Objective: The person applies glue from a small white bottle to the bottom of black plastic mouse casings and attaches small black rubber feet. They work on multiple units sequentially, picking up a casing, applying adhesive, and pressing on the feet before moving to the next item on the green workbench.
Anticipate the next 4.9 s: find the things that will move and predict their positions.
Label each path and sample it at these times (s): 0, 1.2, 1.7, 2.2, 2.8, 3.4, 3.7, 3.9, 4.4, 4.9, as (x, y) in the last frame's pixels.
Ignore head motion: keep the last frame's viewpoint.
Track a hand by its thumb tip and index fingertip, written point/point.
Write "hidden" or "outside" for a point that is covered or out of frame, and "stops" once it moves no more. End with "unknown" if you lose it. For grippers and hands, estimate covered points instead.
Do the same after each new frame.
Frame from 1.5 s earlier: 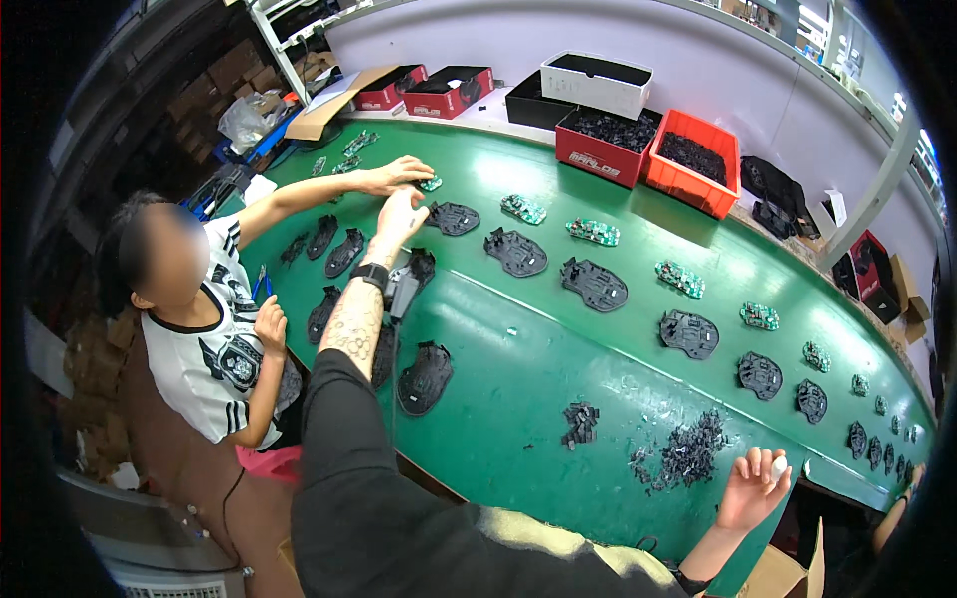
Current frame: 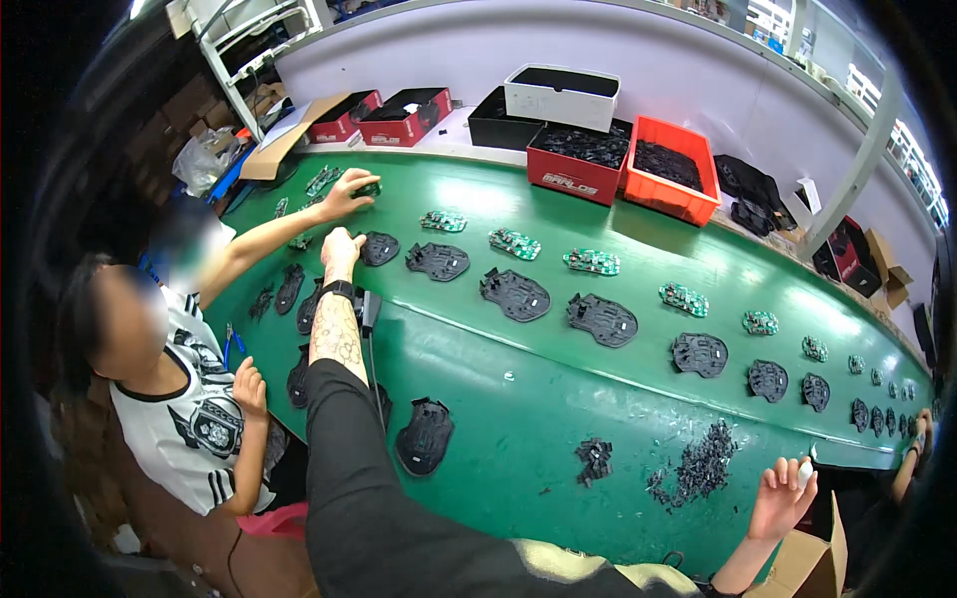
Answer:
small white glue bottle: (804, 474) (796, 471) (793, 481) (765, 478) (776, 484) (758, 468) stops
black plastic mouse casing: (425, 437) (425, 437) (425, 437) (423, 416) (433, 337) stops
black plastic mouse casing: (381, 407) (381, 407) (381, 407) (360, 403) (391, 321) stops
left hand: (365, 239)/(347, 237) (356, 291)/(354, 271) (346, 315)/(348, 303) (428, 437)/(402, 393) (412, 372)/(398, 337) (358, 414)/(324, 381) (344, 418)/(304, 391) (354, 417)/(313, 391) (347, 397)/(324, 368) (288, 329)/(272, 320)
right hand: (816, 471)/(807, 463) (807, 471)/(798, 462) (800, 484)/(796, 462) (777, 481)/(771, 455) (786, 487)/(781, 463) (770, 468)/(759, 444) (767, 466)/(758, 441) (761, 464)/(753, 441) (764, 466)/(756, 446) (765, 469)/(758, 448)

